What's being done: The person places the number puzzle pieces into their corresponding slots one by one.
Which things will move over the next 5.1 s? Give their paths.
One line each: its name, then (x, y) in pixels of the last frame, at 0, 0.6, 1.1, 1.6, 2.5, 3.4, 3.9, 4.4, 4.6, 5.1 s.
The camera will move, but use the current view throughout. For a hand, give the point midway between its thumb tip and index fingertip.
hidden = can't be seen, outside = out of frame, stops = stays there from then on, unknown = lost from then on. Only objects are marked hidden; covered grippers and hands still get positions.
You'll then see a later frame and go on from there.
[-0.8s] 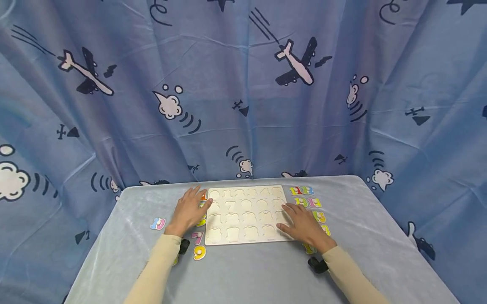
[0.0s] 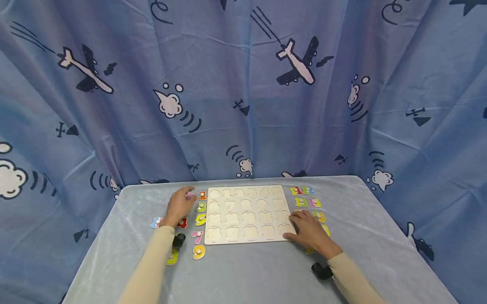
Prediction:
pink number 0 puzzle piece: (189, 197) (189, 197) (190, 197) (195, 194) (213, 193) stops
left hand: (204, 191) (196, 194) (197, 196) (202, 192) (220, 193) (223, 193) (220, 191) (212, 192) (210, 192) (210, 195)

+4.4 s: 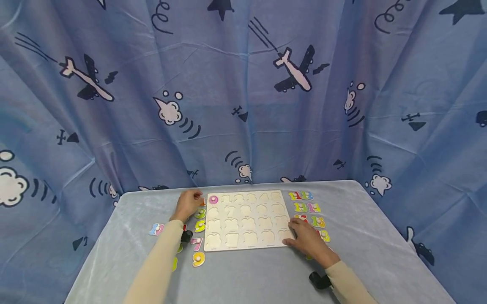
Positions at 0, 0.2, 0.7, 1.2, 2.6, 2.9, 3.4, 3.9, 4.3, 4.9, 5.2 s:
orange number 1 puzzle piece: (202, 203) (202, 203) (202, 202) (202, 202) (204, 197) (210, 196) (223, 197) (225, 199) stops
left hand: (211, 197) (210, 198) (209, 201) (211, 202) (213, 196) (219, 195) (231, 196) (234, 198) (235, 198) (234, 195) (227, 194)

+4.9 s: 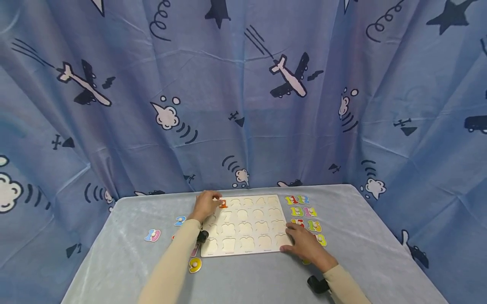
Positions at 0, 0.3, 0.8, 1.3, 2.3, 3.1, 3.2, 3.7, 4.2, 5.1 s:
blue number 2 puzzle piece: (180, 220) (180, 220) (180, 220) (180, 220) (180, 220) (183, 221) (183, 219) (191, 213) (207, 206) (230, 201)
left hand: (231, 199) (224, 198) (212, 199) (198, 204) (188, 218) (189, 218) (190, 218) (198, 212) (215, 205) (239, 199)

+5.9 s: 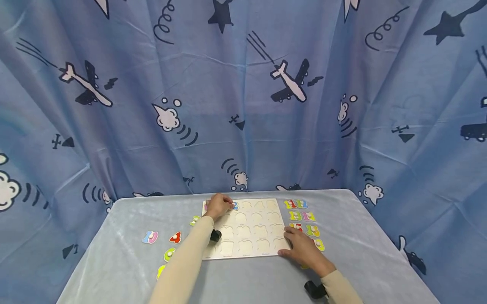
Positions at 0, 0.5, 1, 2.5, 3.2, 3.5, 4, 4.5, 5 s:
green number 3 puzzle piece: (195, 221) (195, 221) (195, 221) (195, 221) (197, 221) (197, 221) (198, 217) (214, 210) (231, 206)
left hand: (242, 204) (243, 205) (239, 199) (201, 213) (204, 219) (205, 219) (206, 216) (222, 209) (238, 203)

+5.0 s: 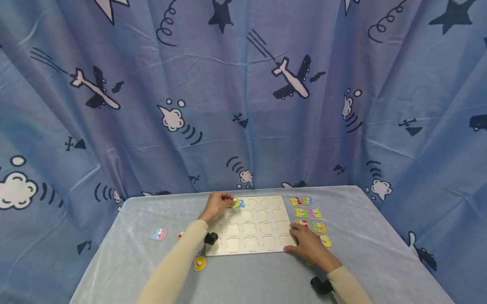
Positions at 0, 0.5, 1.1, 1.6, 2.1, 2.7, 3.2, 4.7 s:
green number 3 puzzle piece: (236, 203) (245, 202) (252, 203) stops
left hand: (243, 201) (252, 200) (260, 202) (261, 202) (252, 199) (230, 205) (210, 214) (193, 232)

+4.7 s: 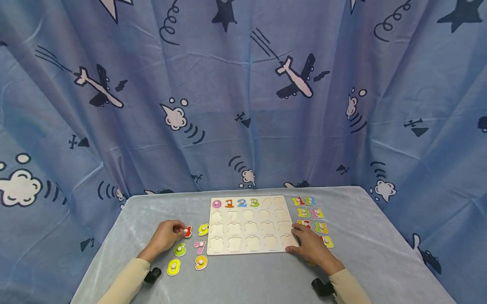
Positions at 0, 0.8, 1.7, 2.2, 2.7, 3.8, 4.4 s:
red number 4 puzzle piece: (187, 231) (214, 218) (251, 203) (261, 201) (267, 202) stops
left hand: (195, 231) (222, 218) (257, 204) (267, 202) (274, 201) (261, 198) (236, 200)

